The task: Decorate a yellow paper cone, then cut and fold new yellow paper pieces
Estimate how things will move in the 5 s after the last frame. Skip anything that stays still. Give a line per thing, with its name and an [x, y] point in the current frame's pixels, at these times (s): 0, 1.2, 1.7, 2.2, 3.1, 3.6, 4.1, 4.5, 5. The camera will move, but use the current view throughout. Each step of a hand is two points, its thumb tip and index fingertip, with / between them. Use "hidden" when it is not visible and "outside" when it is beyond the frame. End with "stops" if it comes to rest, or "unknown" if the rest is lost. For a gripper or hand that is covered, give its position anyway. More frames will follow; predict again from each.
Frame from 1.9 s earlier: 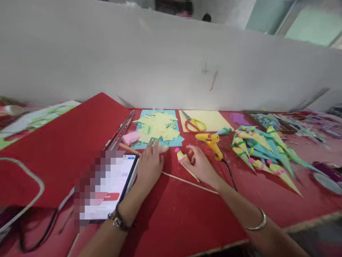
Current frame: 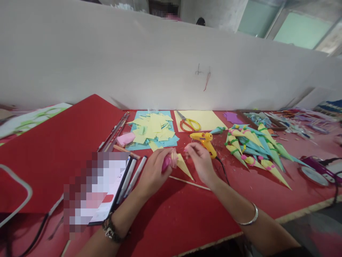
yellow paper cone with pink trim: [183, 166] [183, 166] [183, 166] [183, 166] [183, 166] [183, 166] [183, 166] [177, 158] [177, 159]
small plastic bag of bright pink clay: [168, 161] [150, 160] stops
left hand: [168, 162]/[173, 149] [171, 154]/[176, 152] [157, 150]/[182, 140] [150, 156]/[172, 146] [144, 157]/[156, 147] [168, 157]/[170, 155] [182, 162]/[176, 151] [179, 156]/[173, 141] [184, 157]/[181, 153]
right hand: [186, 148]/[186, 151] [170, 164]/[162, 145] [135, 216]/[150, 156] [143, 210]/[149, 159] [174, 168]/[165, 167] [188, 147]/[184, 148] [183, 156]/[179, 156] [184, 153]/[181, 153] [186, 152]/[186, 153]

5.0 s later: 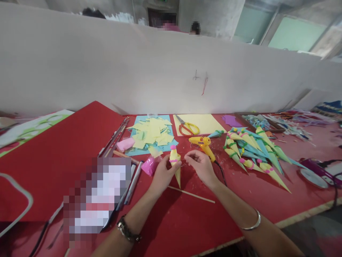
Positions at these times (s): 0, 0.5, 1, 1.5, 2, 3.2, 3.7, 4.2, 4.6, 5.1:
yellow paper cone with pink trim: [176, 164] [176, 166] [179, 167] [179, 168] [179, 167] [182, 169] [185, 172] stops
small plastic bag of bright pink clay: [150, 166] [150, 166] [150, 166] [150, 166] [150, 166] [160, 160] [172, 164] [178, 170] [179, 169] [162, 160]
left hand: [183, 162]/[180, 158] [186, 165]/[180, 158] [189, 169]/[183, 157] [190, 170]/[183, 156] [189, 171]/[183, 156] [160, 163]/[157, 151] [175, 167]/[179, 154] [179, 175]/[183, 151] [180, 174]/[183, 150] [163, 163]/[160, 145]
right hand: [185, 157]/[185, 158] [184, 158]/[182, 158] [183, 160]/[178, 160] [183, 162]/[182, 160] [184, 162]/[182, 160] [180, 166]/[181, 159] [181, 164]/[176, 165] [179, 170]/[176, 172] [180, 170]/[180, 174] [189, 154]/[184, 156]

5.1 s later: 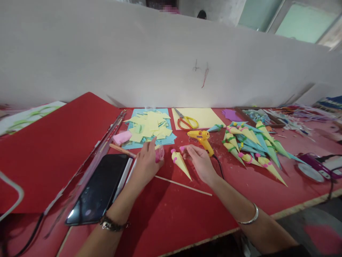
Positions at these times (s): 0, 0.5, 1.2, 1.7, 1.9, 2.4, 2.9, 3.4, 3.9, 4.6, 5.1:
yellow paper cone with pink trim: [181, 163] [183, 165] [177, 160] [170, 154] [167, 155] [164, 157] [170, 163] [169, 162] [165, 165] [178, 156] [174, 158]
small plastic bag of bright pink clay: [159, 153] [149, 160] stops
left hand: [161, 157]/[157, 139] [183, 159]/[174, 151] [178, 157]/[175, 141] [173, 150]/[164, 136] [175, 154]/[173, 152] [176, 156]/[173, 152] [179, 161]/[175, 154] [179, 164]/[176, 153] [173, 172]/[167, 152] [181, 158]/[178, 153] [180, 158]/[181, 157]
right hand: [187, 148]/[182, 150] [184, 150]/[183, 149] [184, 150]/[182, 148] [184, 150]/[181, 147] [184, 149]/[183, 152] [182, 151]/[182, 150] [180, 153]/[179, 152] [179, 155]/[177, 155] [182, 154]/[182, 154] [185, 149]/[186, 149] [187, 149]/[185, 147]

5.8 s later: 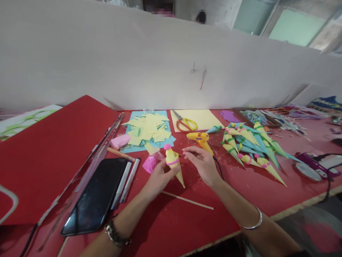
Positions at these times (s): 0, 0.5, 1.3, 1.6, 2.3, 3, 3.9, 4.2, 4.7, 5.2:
yellow paper cone with pink trim: [174, 164] [174, 167] [176, 168] [176, 168] [175, 168] [179, 171] [185, 162] stops
small plastic bag of bright pink clay: [151, 163] [151, 163] [151, 163] [151, 163] [151, 163] [157, 159] [171, 165] [171, 168] [170, 169] [166, 160]
left hand: [182, 165]/[181, 162] [179, 165]/[174, 150] [182, 169]/[178, 149] [182, 169]/[179, 149] [183, 171]/[178, 151] [158, 161]/[155, 146] [173, 169]/[176, 151] [175, 171]/[176, 150] [174, 173]/[177, 151] [163, 165]/[166, 146]
right hand: [185, 153]/[183, 151] [180, 159]/[178, 158] [179, 161]/[177, 159] [179, 162]/[177, 160] [178, 164]/[177, 159] [179, 160]/[180, 162] [176, 166]/[170, 164] [175, 169]/[169, 170] [176, 168]/[172, 171] [186, 151]/[185, 152]

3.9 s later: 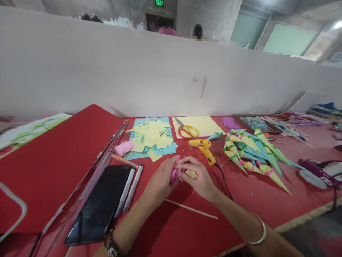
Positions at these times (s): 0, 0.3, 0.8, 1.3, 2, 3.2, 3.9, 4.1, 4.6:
yellow paper cone with pink trim: [190, 173] [190, 173] [190, 173] [190, 173] [190, 173] [190, 173] [190, 173] [190, 168] [189, 165]
small plastic bag of bright pink clay: [175, 172] [176, 175] [175, 176] [170, 167] [157, 166] stops
left hand: [176, 176]/[180, 158] [178, 178]/[180, 157] [178, 180]/[181, 158] [166, 171]/[170, 153] [174, 166]/[180, 166] [179, 168]/[177, 172] [170, 160]/[168, 166] [167, 157]/[164, 170] [171, 164]/[172, 165]
right hand: [180, 173]/[174, 171] [179, 176]/[174, 177] [180, 175]/[176, 178] [190, 158]/[189, 159] [182, 168]/[180, 168] [188, 160]/[187, 160] [190, 158]/[187, 160] [185, 164]/[185, 166] [184, 169]/[182, 170]

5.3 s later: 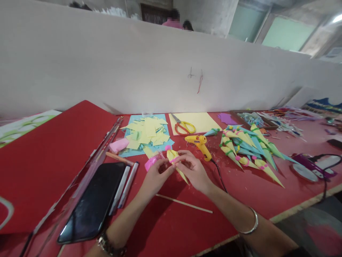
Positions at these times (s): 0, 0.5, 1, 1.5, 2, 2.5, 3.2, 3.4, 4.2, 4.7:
yellow paper cone with pink trim: [176, 163] [170, 161] [170, 166] [168, 163] [168, 161] [170, 164] [168, 163] [169, 164] [173, 168] [175, 168]
left hand: [177, 165]/[174, 163] [173, 162]/[174, 169] [170, 165]/[166, 169] [166, 165]/[171, 159] [172, 162]/[169, 160] [172, 163]/[172, 161] [171, 161]/[171, 157] [176, 165]/[173, 159] [181, 169]/[177, 164] [180, 168]/[178, 164]
right hand: [176, 163]/[174, 164] [169, 176]/[166, 178] [179, 160]/[175, 159] [177, 161]/[177, 171] [172, 167]/[176, 171] [181, 157]/[181, 157] [178, 164]/[174, 164] [176, 168]/[173, 167] [180, 162]/[175, 159] [177, 165]/[174, 164]

